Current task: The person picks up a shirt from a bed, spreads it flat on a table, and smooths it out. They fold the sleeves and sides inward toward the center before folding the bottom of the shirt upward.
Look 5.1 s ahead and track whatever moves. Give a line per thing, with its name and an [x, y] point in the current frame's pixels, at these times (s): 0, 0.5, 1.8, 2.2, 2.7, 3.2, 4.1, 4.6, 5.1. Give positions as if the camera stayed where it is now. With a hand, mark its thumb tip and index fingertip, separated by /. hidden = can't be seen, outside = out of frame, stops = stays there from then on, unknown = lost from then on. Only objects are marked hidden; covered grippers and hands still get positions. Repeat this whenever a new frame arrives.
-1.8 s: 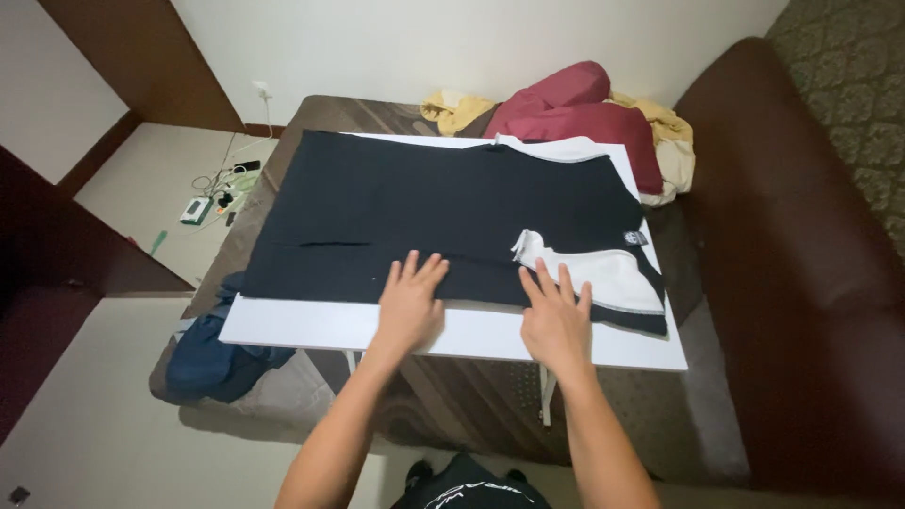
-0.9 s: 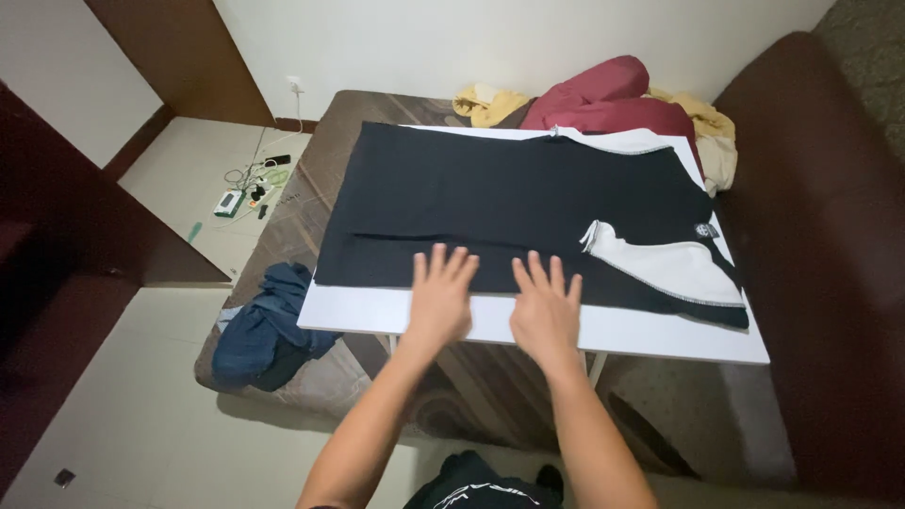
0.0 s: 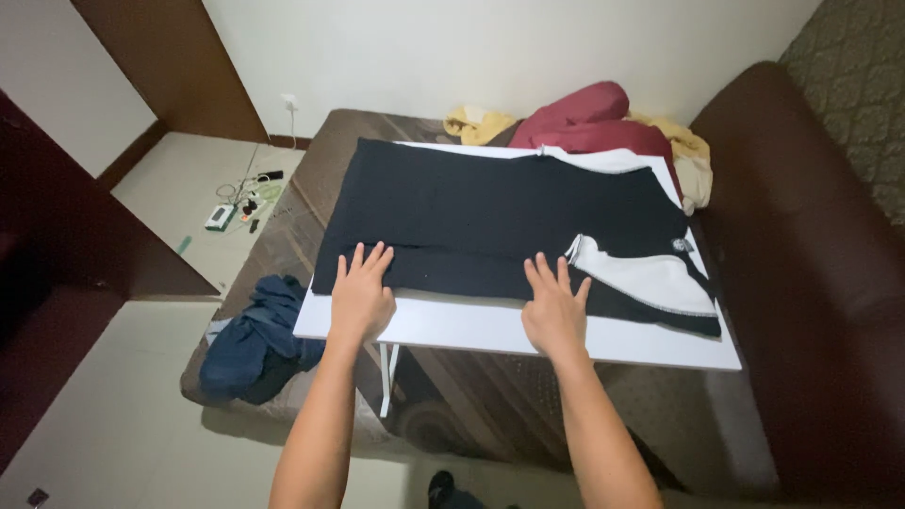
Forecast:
black shirt with white panels: [495, 226] [495, 232] [496, 231] [496, 233] [496, 231] [489, 243] [497, 239] [492, 241] [490, 244]
left hand: [383, 291]/[389, 248] [383, 296]/[390, 253] [386, 297]/[392, 253] [385, 300]/[391, 256] [384, 301]/[385, 265] [377, 308]/[378, 272] [437, 305]/[445, 268] [370, 302]/[352, 255] [410, 312]/[412, 274]
right hand: [534, 305]/[530, 259] [536, 309]/[525, 266] [511, 311]/[507, 269] [510, 314]/[507, 271] [506, 315]/[508, 281] [502, 327]/[506, 293] [446, 307]/[452, 268] [444, 311]/[454, 270] [451, 316]/[449, 286]

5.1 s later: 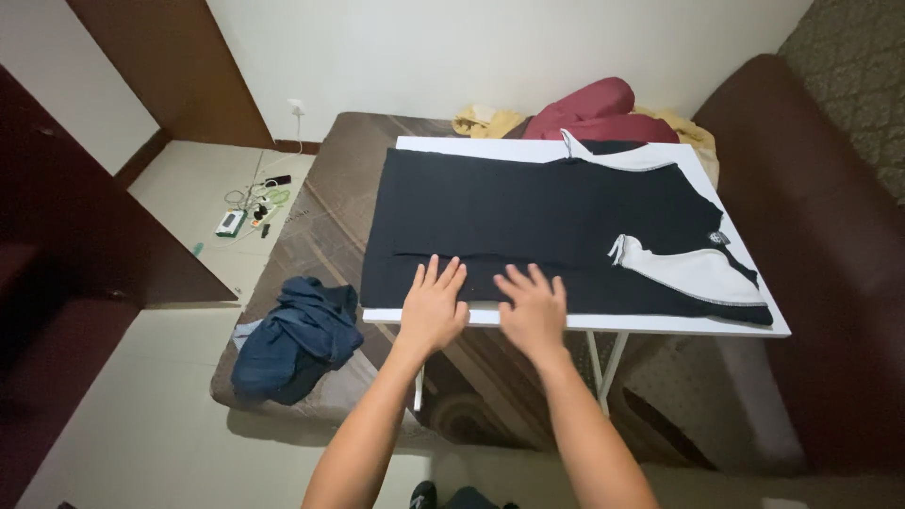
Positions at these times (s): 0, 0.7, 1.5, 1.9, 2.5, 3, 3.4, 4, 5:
left hand: [462, 304]/[461, 267] [462, 306]/[463, 267] [464, 306]/[463, 266] [464, 306]/[468, 267] [501, 316]/[501, 276] [599, 318]/[600, 278] [614, 308]/[606, 268] [592, 317]/[586, 277] [659, 225]/[646, 215]
right hand: [503, 306]/[498, 276] [490, 317]/[482, 298] [486, 324]/[481, 293] [471, 315]/[480, 273] [506, 318]/[536, 273] [609, 319]/[637, 270] [701, 312]/[709, 265] [694, 328]/[709, 285] [688, 240]/[682, 206]

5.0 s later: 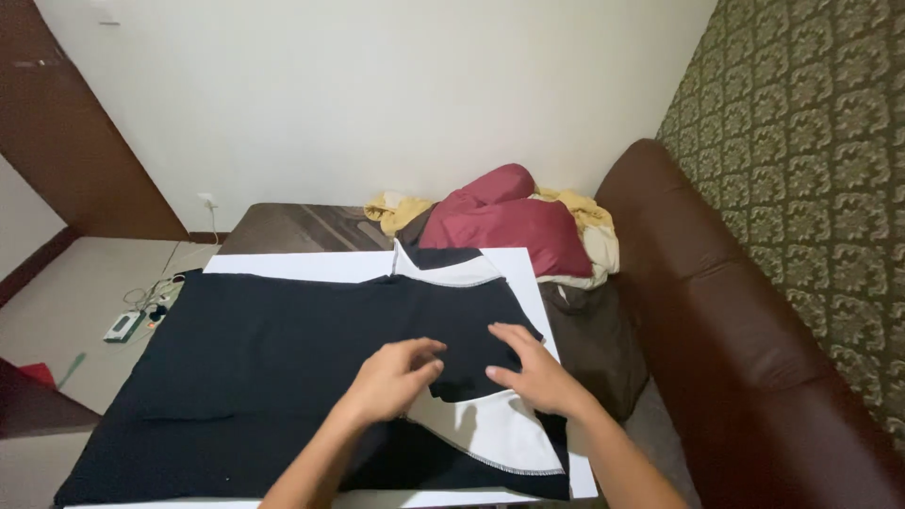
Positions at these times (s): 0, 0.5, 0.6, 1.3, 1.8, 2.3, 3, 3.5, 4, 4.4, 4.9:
black shirt with white panels: [346, 375] [346, 375] [353, 367] [357, 369] [361, 362] [357, 357] [345, 359] [343, 361] [347, 370] [346, 373] [346, 378]
left hand: [439, 365]/[440, 346] [418, 289]/[410, 270] [418, 276]/[404, 259] [419, 255]/[398, 248] [417, 265]/[417, 263] [424, 284]/[419, 256] [404, 308]/[418, 283] [411, 323]/[422, 288] [428, 341]/[454, 305] [452, 343]/[471, 314] [440, 359]/[465, 323]
right hand: [490, 373]/[490, 328] [472, 296]/[476, 274] [468, 283]/[477, 267] [473, 254]/[476, 260] [482, 264]/[485, 270] [475, 295]/[476, 257] [476, 322]/[467, 306] [482, 337]/[457, 299] [507, 331]/[486, 292] [500, 347]/[484, 317] [508, 351]/[498, 334]

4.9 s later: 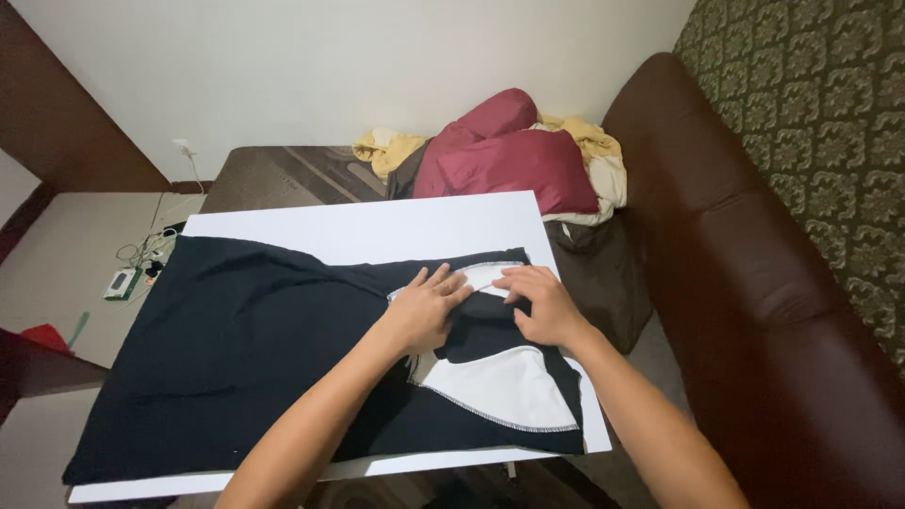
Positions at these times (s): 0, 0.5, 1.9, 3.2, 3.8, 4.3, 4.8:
left hand: [444, 326]/[469, 285] [470, 333]/[492, 289] [495, 349]/[503, 312] [496, 350]/[500, 309] [419, 353]/[405, 311] [390, 352]/[378, 312] [349, 311]/[347, 279]
right hand: [517, 314]/[506, 296] [540, 290]/[540, 268] [519, 350]/[524, 337] [515, 286]/[510, 257] [466, 357]/[458, 311] [424, 377]/[417, 325] [364, 326]/[369, 283]

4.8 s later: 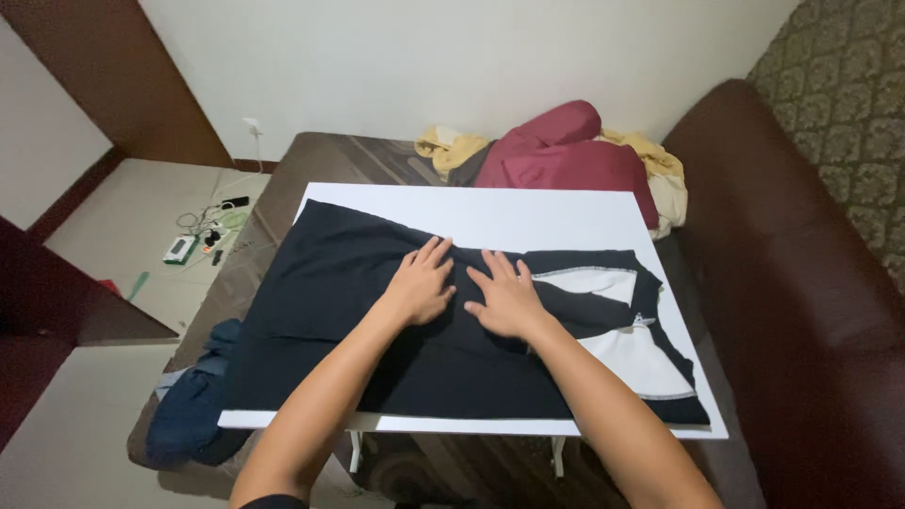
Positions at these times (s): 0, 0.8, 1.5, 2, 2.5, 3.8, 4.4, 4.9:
black shirt with white panels: [450, 325] [461, 332] [459, 339] [462, 336] [469, 334] [445, 339] [453, 333] [454, 331]
left hand: [453, 293]/[450, 263] [400, 251]/[413, 236] [312, 285]/[311, 263] [299, 291]/[294, 272] [298, 297]/[289, 272] [307, 310]/[313, 267] [300, 314]/[318, 279] [295, 317]/[309, 280]
right hand: [467, 308]/[472, 269] [469, 309]/[473, 282] [400, 321]/[401, 294] [384, 324]/[380, 293] [362, 332]/[358, 301] [312, 340]/[319, 309] [382, 325]/[414, 312] [452, 320]/[495, 314]

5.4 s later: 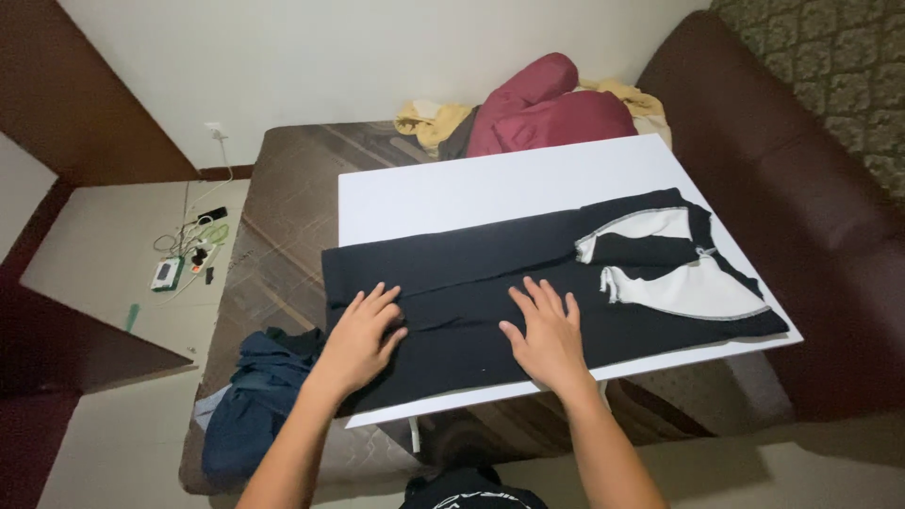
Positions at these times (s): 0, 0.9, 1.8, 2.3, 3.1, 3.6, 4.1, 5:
left hand: [403, 334]/[396, 318] [348, 325]/[344, 315] [351, 325]/[342, 320] [372, 329]/[369, 294] [385, 332]/[380, 315] [462, 343]/[460, 307] [583, 326]/[572, 314] [561, 305]/[555, 299]
right hand: [504, 324]/[515, 291] [429, 330]/[420, 305] [400, 325]/[400, 314] [380, 356]/[375, 309] [497, 314]/[502, 299] [554, 307]/[554, 303] [611, 284]/[604, 271] [603, 275]/[607, 265]

